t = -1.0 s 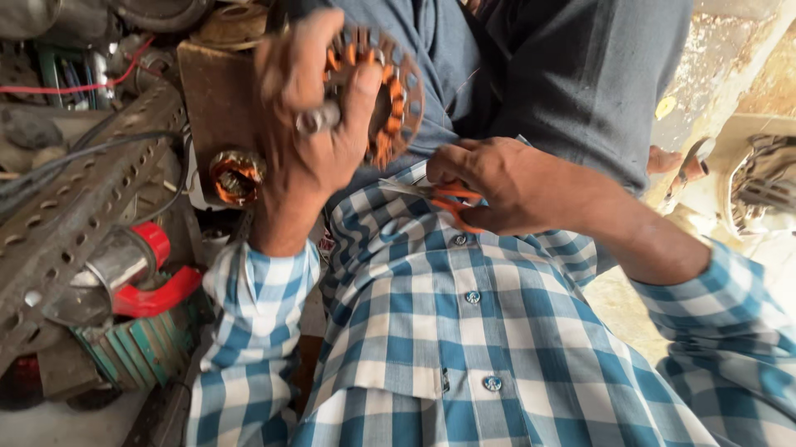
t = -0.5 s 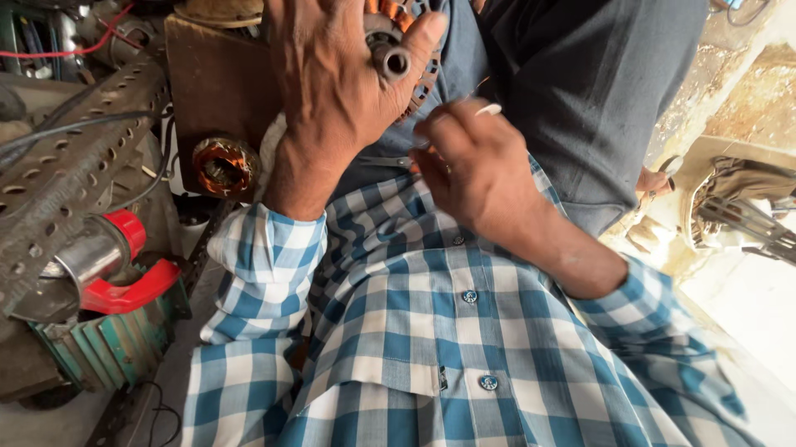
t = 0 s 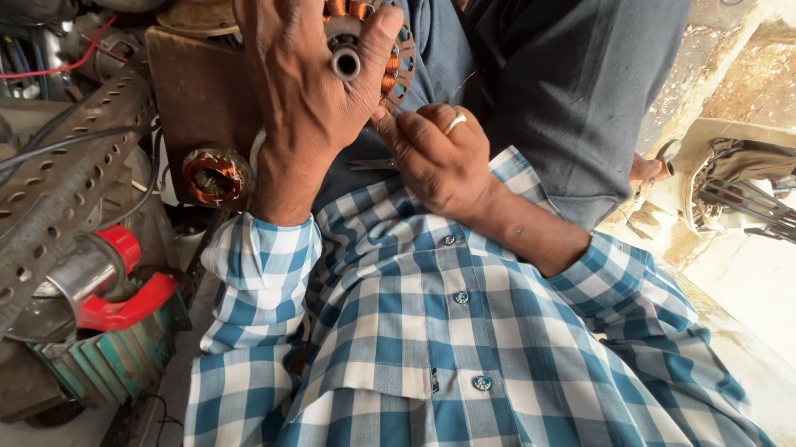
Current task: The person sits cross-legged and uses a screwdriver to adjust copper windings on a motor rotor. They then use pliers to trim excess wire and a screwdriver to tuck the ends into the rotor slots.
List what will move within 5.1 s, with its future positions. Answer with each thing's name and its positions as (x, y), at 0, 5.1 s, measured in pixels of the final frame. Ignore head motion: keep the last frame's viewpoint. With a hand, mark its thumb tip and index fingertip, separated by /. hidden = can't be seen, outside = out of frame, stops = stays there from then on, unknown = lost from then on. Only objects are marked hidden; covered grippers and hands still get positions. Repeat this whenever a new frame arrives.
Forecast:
right hand: (397, 134)/(370, 114) (409, 207)/(408, 206)

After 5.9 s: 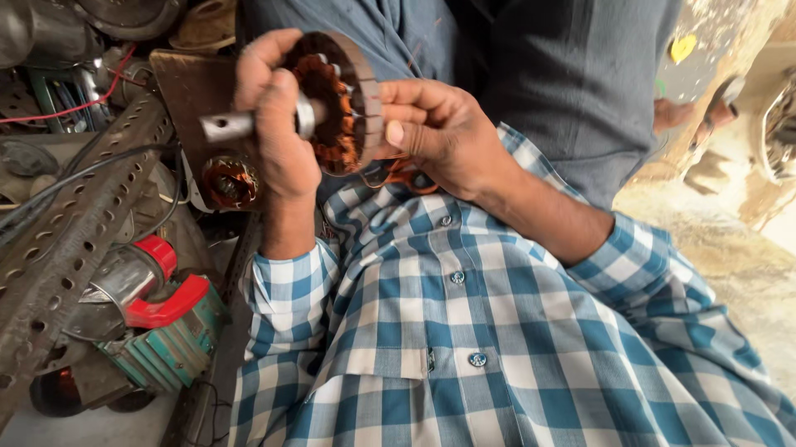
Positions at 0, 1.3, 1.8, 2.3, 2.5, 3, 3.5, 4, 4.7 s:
round motor rotor with copper windings and shaft: (328, 107) (338, 82) (335, 77) (322, 78) (322, 80) (323, 79) (323, 82) (337, 80) (331, 82)
left hand: (277, 81)/(294, 45) (374, 76)/(317, 21) (384, 140)/(356, 118) (338, 114)/(331, 114) (334, 115)/(327, 117) (337, 113)/(327, 112) (356, 133)/(331, 114) (354, 121)/(348, 109) (341, 131)/(338, 130)
right hand: (388, 130)/(367, 95) (397, 107)/(383, 90) (391, 113)/(383, 94) (376, 113)/(377, 95) (376, 114)/(377, 97) (385, 139)/(393, 89) (417, 184)/(390, 163) (408, 162)/(393, 145) (370, 145)/(353, 96)

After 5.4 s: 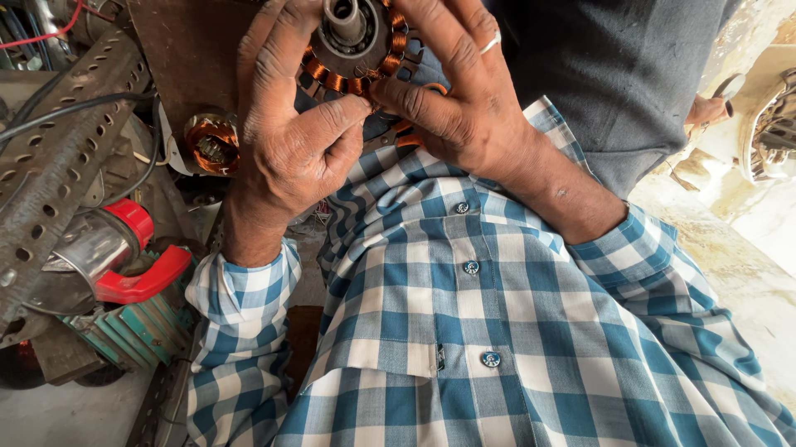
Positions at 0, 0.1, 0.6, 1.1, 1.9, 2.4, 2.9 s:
orange-handled scissors: (400, 134) (400, 134) (400, 134) (408, 146) (422, 168) (419, 152) (410, 149)
left hand: (348, 112)/(362, 103) (348, 113)/(361, 108) (364, 120)/(363, 112) (359, 105)/(346, 94) (343, 84)/(337, 78) (351, 82)/(343, 77) (353, 86)/(347, 83)
right hand: (397, 107)/(372, 81) (396, 107)/(373, 87) (410, 118)/(414, 84) (421, 146)/(386, 127) (456, 212)/(396, 166) (446, 193)/(393, 149) (431, 185)/(395, 151)

